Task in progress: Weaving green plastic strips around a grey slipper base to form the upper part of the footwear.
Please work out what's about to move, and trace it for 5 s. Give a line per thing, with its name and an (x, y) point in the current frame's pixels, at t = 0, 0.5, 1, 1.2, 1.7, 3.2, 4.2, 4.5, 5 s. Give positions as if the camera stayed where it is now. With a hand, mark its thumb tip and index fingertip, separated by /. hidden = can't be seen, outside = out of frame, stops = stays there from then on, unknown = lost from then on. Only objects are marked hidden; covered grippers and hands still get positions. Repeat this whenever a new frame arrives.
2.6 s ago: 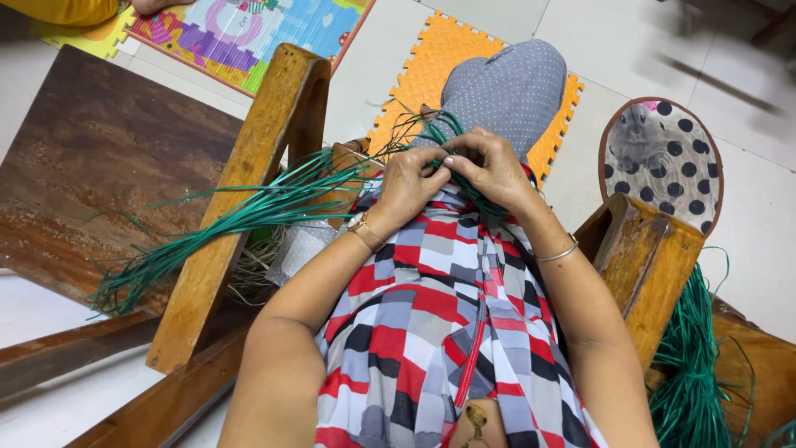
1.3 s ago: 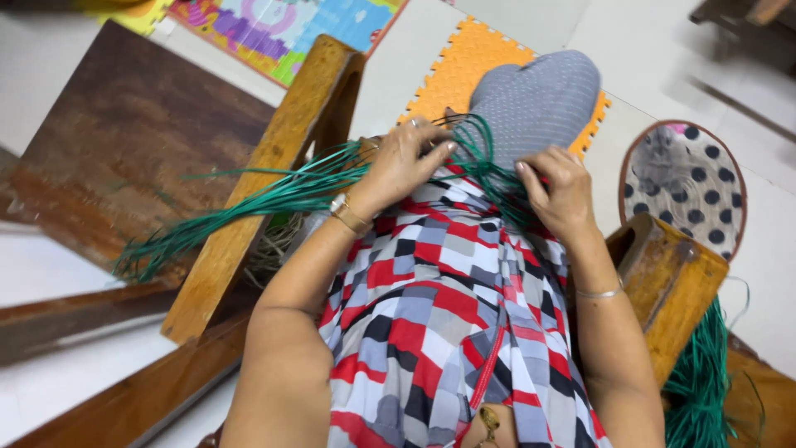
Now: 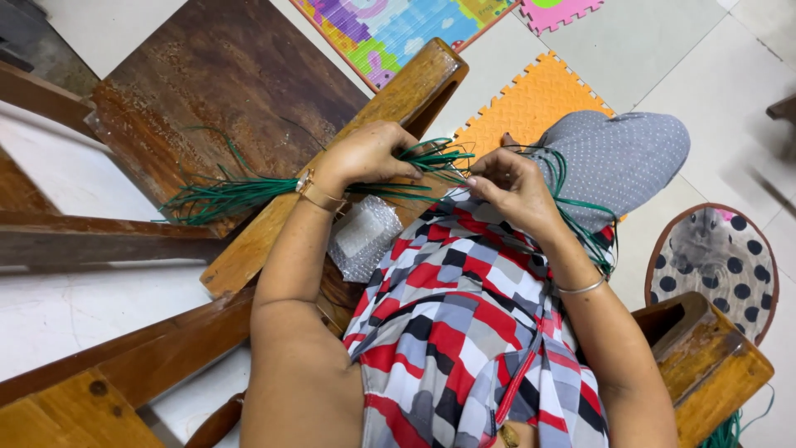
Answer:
green plastic strip weaving: (555, 199) (555, 199) (555, 199) (555, 199) (555, 199) (555, 199) (542, 201) stops
loose bundle of green plastic strips: (292, 187) (301, 192) (311, 192) (313, 192) (346, 185) stops
single green plastic strip: hidden hidden (473, 179) (573, 144) hidden (588, 196) (547, 197) (544, 201) (539, 203)
left hand: (415, 176)/(417, 164) (411, 189)/(414, 182) (406, 189)/(414, 179) (403, 187)/(409, 175) (411, 184)/(410, 151) (563, 157)/(557, 153) (542, 189)/(525, 190) (535, 204)/(529, 201) (527, 199)/(526, 198)
right hand: (471, 183)/(473, 172) (464, 171)/(466, 142) (498, 164)/(497, 159) (697, 139)/(690, 139) unknown

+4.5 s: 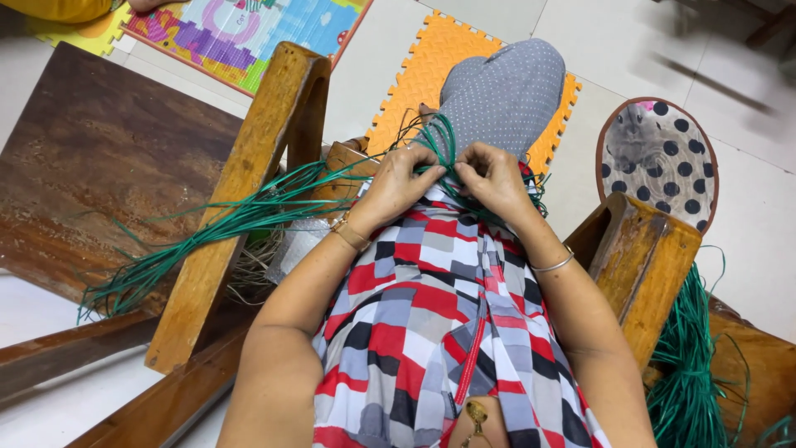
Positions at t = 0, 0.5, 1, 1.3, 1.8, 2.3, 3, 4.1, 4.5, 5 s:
green plastic strip weaving: (449, 169) (448, 171) (446, 171) (446, 172) (456, 170) (466, 168) (468, 174) (483, 163) stops
single green plastic strip: (451, 165) (448, 169) (447, 169) (449, 174) (497, 189) (556, 107) (559, 109) (547, 99) (556, 94) (541, 83)
left hand: (442, 172)/(437, 170) (434, 169)/(435, 169) (436, 172)/(435, 170) (437, 171)/(435, 172) (447, 165)/(445, 166) (451, 175)/(445, 175) (451, 181)/(448, 179) (464, 170)/(460, 166) (460, 168)/(459, 167) (462, 174)/(457, 173)
right hand: (461, 171)/(459, 169) (459, 169)/(457, 168) (459, 174)/(457, 171) (455, 185)/(459, 170) (468, 172)/(461, 166) (457, 182)/(465, 167) (458, 179)/(466, 179) (474, 167)/(473, 160) (469, 173)/(473, 169) (476, 171)/(472, 166)

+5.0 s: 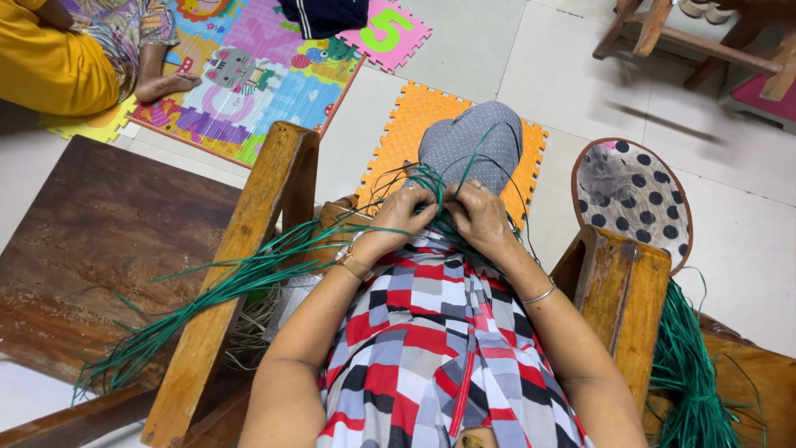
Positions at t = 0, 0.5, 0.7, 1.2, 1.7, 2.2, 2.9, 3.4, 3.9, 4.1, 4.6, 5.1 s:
single green plastic strip: (495, 126) (485, 147) (485, 146) (475, 140) (475, 204) (467, 131) (460, 127) (458, 127) hidden hidden hidden hidden
left hand: (437, 210)/(433, 210) (438, 212)/(432, 211) (435, 209)/(430, 211) (433, 202)/(426, 208) (434, 202)/(427, 211) (431, 189)/(424, 196) (430, 190)/(423, 198) (429, 190)/(423, 200) (431, 189)/(426, 196) (439, 183)/(430, 194) (409, 143)/(405, 149) (327, 80)/(316, 99)
right hand: (450, 206)/(446, 203) (450, 213)/(450, 207) (451, 212)/(454, 209) (425, 230)/(433, 214) (504, 177)/(505, 197) (546, 153)/(544, 138) (429, 228)/(435, 221) (678, 156)/(729, 163) (436, 218)/(450, 198) (447, 214)/(456, 214) (452, 216)/(462, 219) (454, 230)/(466, 218)

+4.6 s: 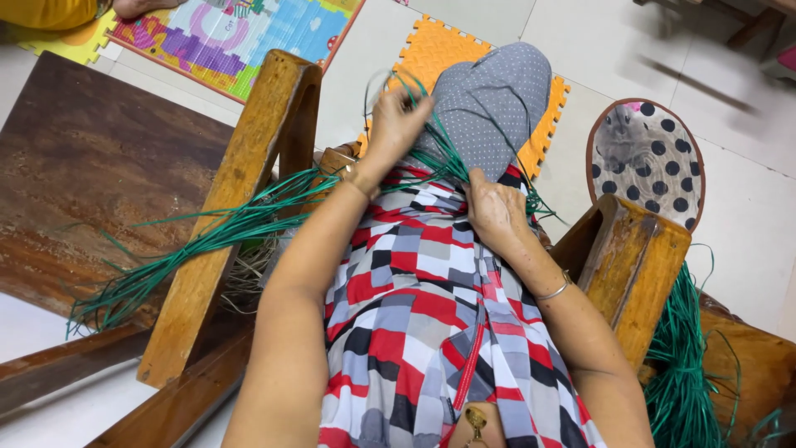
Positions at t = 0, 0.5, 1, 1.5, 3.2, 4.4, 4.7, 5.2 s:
green plastic strip weaving: (450, 164) (458, 169) (435, 171) (442, 167) stops
single green plastic strip: hidden hidden hidden (317, 179) hidden (534, 138) (590, 91) (543, 171)
left hand: (429, 99)/(424, 106) (343, 15)/(327, 37) (317, 174)/(303, 159) (314, 189)/(307, 181) (370, 149)/(370, 129) (507, 146)/(507, 139) (419, 108)/(409, 103) (412, 148)/(403, 146)
right hand: (468, 185)/(478, 189) (469, 201)/(483, 188) (435, 167)/(431, 152) (336, 179)/(328, 174) (678, 137)/(678, 132) (564, 129)/(556, 123) (759, 99)/(783, 77) (457, 164)/(461, 163)

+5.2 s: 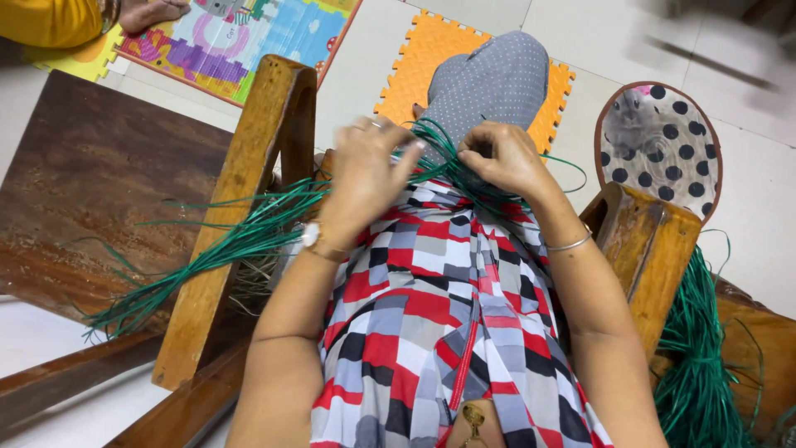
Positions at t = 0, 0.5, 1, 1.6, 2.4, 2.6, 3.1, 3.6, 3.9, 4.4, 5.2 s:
single green plastic strip: (553, 159) (553, 180) (453, 157) (450, 155) (451, 160) (451, 157) (561, 130) (488, 157) (554, 147) (572, 150) (545, 146)
left hand: (417, 143)/(408, 142) (441, 163)/(442, 164) (442, 163)/(441, 162) (429, 155)/(436, 155) (443, 165)/(443, 162) stops
right hand: (464, 158)/(468, 156) (460, 161)/(462, 161) (460, 159)/(460, 158) (464, 155)/(461, 157) (461, 159)/(460, 154) (458, 161)/(459, 151) (458, 165)/(463, 163) (512, 124)/(504, 110) (450, 164)/(451, 154) (456, 173)/(456, 167) (457, 177)/(461, 182)

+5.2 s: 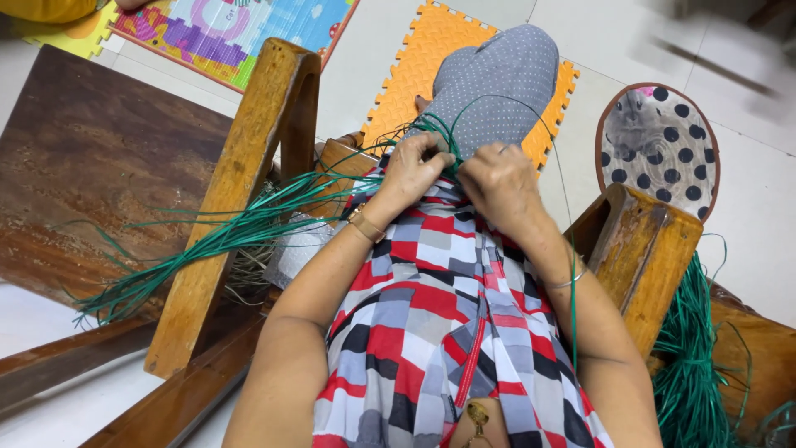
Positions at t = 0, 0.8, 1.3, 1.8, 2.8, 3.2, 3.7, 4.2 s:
green plastic strip weaving: (454, 159) (460, 163) (470, 166) (462, 154) (456, 161) (457, 159) (465, 166) (464, 166)
single green plastic strip: (553, 143) (568, 139) (564, 146) (516, 94) (517, 102) (517, 102) (495, 105) (480, 52)
left hand: (450, 158)/(447, 160) (449, 154)/(443, 162) (458, 155)/(455, 158) (450, 141)/(459, 128) (448, 149)/(444, 146) (448, 152)/(445, 152) (455, 158)/(449, 154) (448, 158)/(443, 158)
right hand: (462, 171)/(467, 176) (726, 106)/(708, 114) (761, 135)/(747, 110) (456, 177)/(477, 154) (469, 168)/(459, 161) (465, 166)/(468, 164) (496, 116)/(487, 122) (491, 119)/(490, 108)

